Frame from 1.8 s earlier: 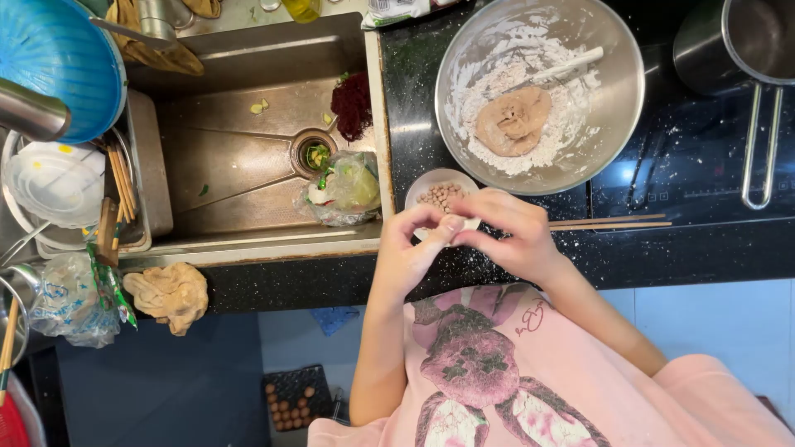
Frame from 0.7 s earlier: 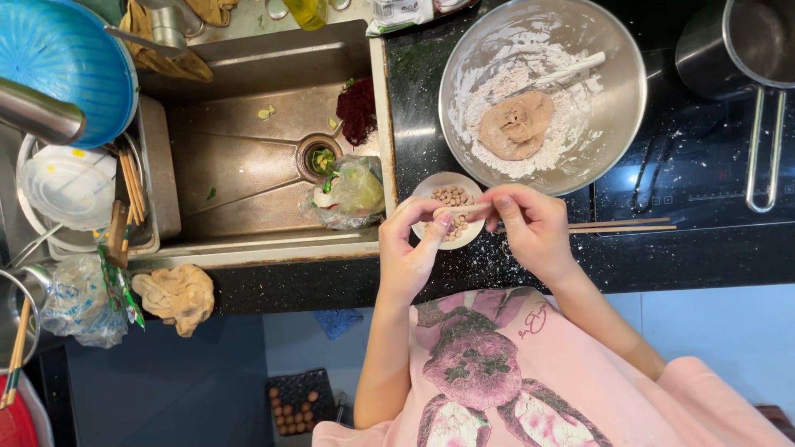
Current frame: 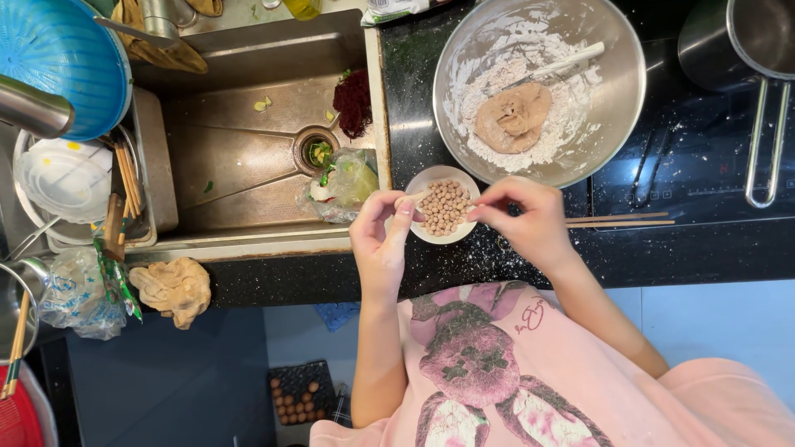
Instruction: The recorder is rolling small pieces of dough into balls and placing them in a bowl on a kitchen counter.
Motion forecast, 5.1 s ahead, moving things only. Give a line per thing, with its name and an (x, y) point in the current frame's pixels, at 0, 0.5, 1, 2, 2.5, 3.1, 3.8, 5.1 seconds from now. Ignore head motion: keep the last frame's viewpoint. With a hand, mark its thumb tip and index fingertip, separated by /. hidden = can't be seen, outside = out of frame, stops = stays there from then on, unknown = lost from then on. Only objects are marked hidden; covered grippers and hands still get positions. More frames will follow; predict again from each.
small piece of dough: (414, 205) (432, 204) (455, 210) (450, 205) (421, 204) (443, 211) (410, 200) (418, 214)
left hand: (410, 204)/(412, 201) (429, 208)/(431, 205) (453, 215)/(451, 209) (443, 211)/(440, 203) (422, 207)/(423, 202) (442, 215)/(444, 212) (405, 203)/(411, 197) (418, 211)/(421, 218)
right hand: (476, 210)/(479, 203) (478, 197)/(465, 172) (473, 209)/(466, 197) (483, 205)/(481, 196) (486, 189)/(478, 192) (461, 213)/(459, 203) (485, 193)/(475, 188) (496, 189)/(500, 201)

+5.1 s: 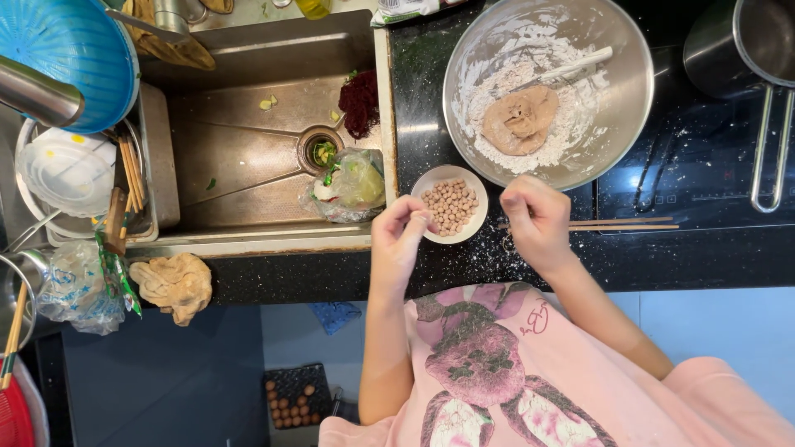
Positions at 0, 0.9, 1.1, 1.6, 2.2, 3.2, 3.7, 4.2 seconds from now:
small piece of dough: (426, 215) (431, 208) (441, 213) (452, 226) (436, 215) (423, 214) (452, 225) (414, 207)
left hand: (426, 212)/(429, 219) (430, 210)/(434, 212) (442, 219)/(445, 213) (448, 226)/(459, 224) (433, 220)/(432, 198) (425, 216)/(416, 196) (453, 230)/(453, 226) (414, 205)/(417, 204)
right hand: (504, 192)/(508, 204) (468, 213)/(451, 195) (462, 215)/(454, 187) (459, 221)/(463, 215) (476, 199)/(470, 187) (453, 223)/(441, 204) (455, 244)/(458, 220) (526, 183)/(519, 215)

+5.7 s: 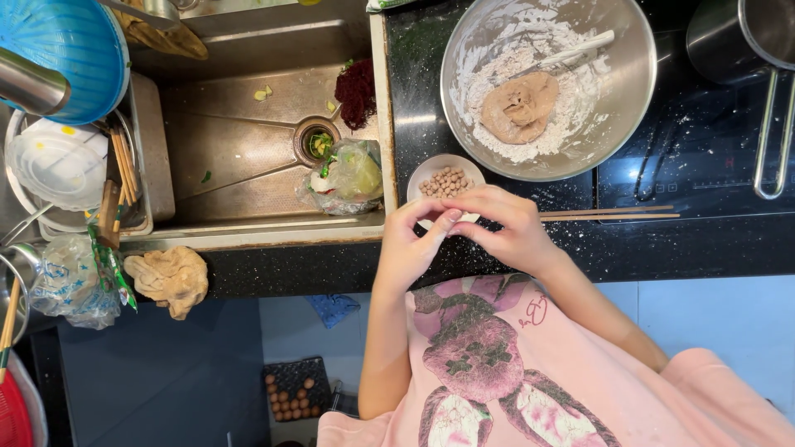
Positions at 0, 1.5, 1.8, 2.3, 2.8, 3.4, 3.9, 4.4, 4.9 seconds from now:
small piece of dough: (455, 212) (439, 205) (445, 208) hidden hidden hidden hidden hidden hidden
left hand: (456, 214)/(455, 211) (433, 201)/(435, 191) (440, 207)/(436, 198) (453, 207)/(457, 188) (510, 105)/(507, 101) (504, 104)/(506, 107) (496, 107)/(498, 102) (494, 107)/(498, 97) (493, 119)/(494, 110)
right hand: (456, 229)/(451, 202) (461, 213)/(478, 204) (466, 207)/(469, 199) (499, 215)/(493, 196) (526, 112)/(540, 106) (518, 118)/(516, 104) (516, 103)/(503, 94) (527, 94)/(527, 98) (547, 88)/(519, 75)

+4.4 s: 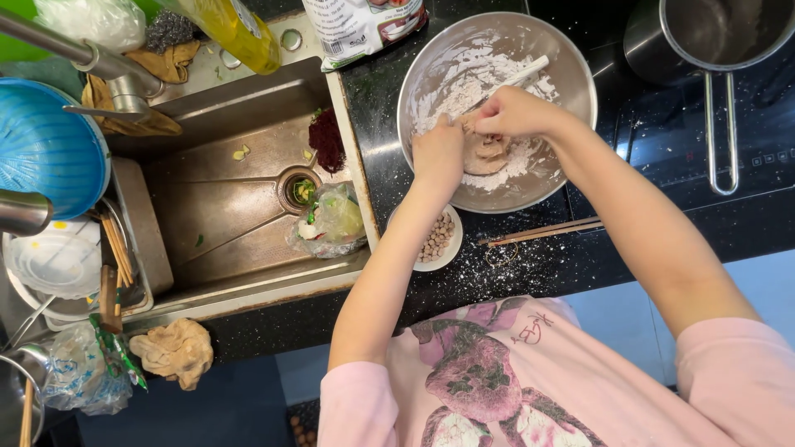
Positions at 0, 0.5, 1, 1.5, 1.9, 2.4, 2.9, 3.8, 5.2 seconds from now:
small piece of dough: (467, 122) (455, 123) (483, 199) (447, 256) (458, 262) (458, 255) (434, 251) (395, 256) (424, 261)
left hand: (451, 145)/(454, 134) (453, 156)/(453, 146) (493, 218)/(490, 180) (446, 256)/(450, 263) (457, 263)/(456, 269) (452, 259)/(449, 249) (429, 255)/(429, 242) (396, 255)/(394, 243) (424, 263)/(427, 255)
right hand: (480, 128)/(481, 131) (489, 129)/(462, 120) (498, 197)/(515, 177) (458, 281)/(451, 247) (466, 255)/(468, 251) (472, 258)/(472, 247) (480, 245)/(480, 238) (462, 234)/(453, 239) (440, 260)/(431, 252)

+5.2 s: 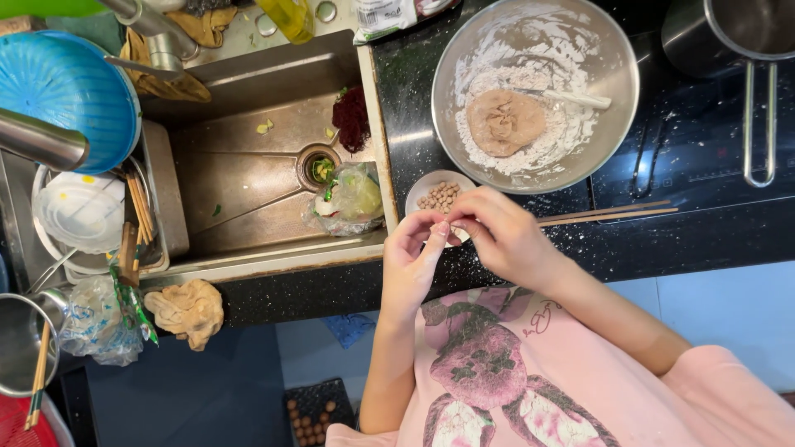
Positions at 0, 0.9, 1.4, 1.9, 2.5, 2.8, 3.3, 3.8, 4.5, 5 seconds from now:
small piece of dough: (446, 225) (428, 223) (423, 223) (431, 225) (446, 238) (419, 224) (423, 228) (425, 225) (405, 228) (411, 221)
left hand: (445, 227)/(449, 220) (426, 225)/(430, 221) (426, 223)/(426, 218) (430, 227)/(430, 219) (443, 239)/(446, 241) (418, 231)/(418, 220) (429, 234)/(422, 219) (422, 225)/(431, 227) (404, 226)/(406, 226) (413, 220)/(414, 217)
right hand: (463, 224)/(455, 214) (497, 205)/(477, 201) (474, 207)/(470, 202) (447, 231)/(432, 203) (476, 207)/(480, 214) (469, 205)/(463, 197) (463, 215)/(459, 210) (447, 238)/(438, 201) (486, 188)/(485, 187) (458, 207)/(469, 200)

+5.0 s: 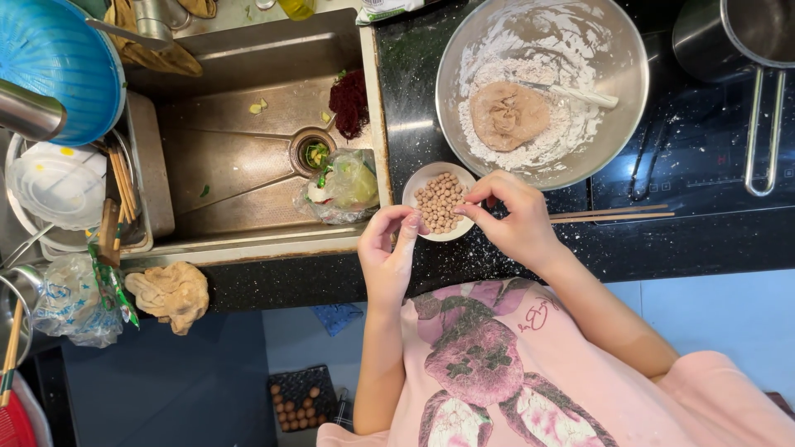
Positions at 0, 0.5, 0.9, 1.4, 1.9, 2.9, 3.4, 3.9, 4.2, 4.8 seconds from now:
small piece of dough: (414, 219) (431, 218) (448, 232) (413, 214) (424, 224) (440, 219) (452, 230) (452, 226) (361, 220) (418, 216)
left hand: (416, 218)/(416, 214) (436, 235)/(430, 211) (448, 235)/(448, 239) (411, 217)/(414, 211) (423, 223)/(418, 222) (436, 223)/(434, 210) (456, 234)/(458, 226) (447, 229)/(449, 224) (359, 214)/(373, 232) (416, 215)/(420, 213)
right hand: (463, 206)/(474, 199) (451, 228)/(448, 193) (455, 243)/(457, 228) (495, 193)/(497, 200) (460, 207)/(459, 203) (460, 225)/(450, 199) (465, 233)/(463, 220) (469, 231)/(465, 222) (500, 198)/(497, 208) (478, 203)/(476, 199)

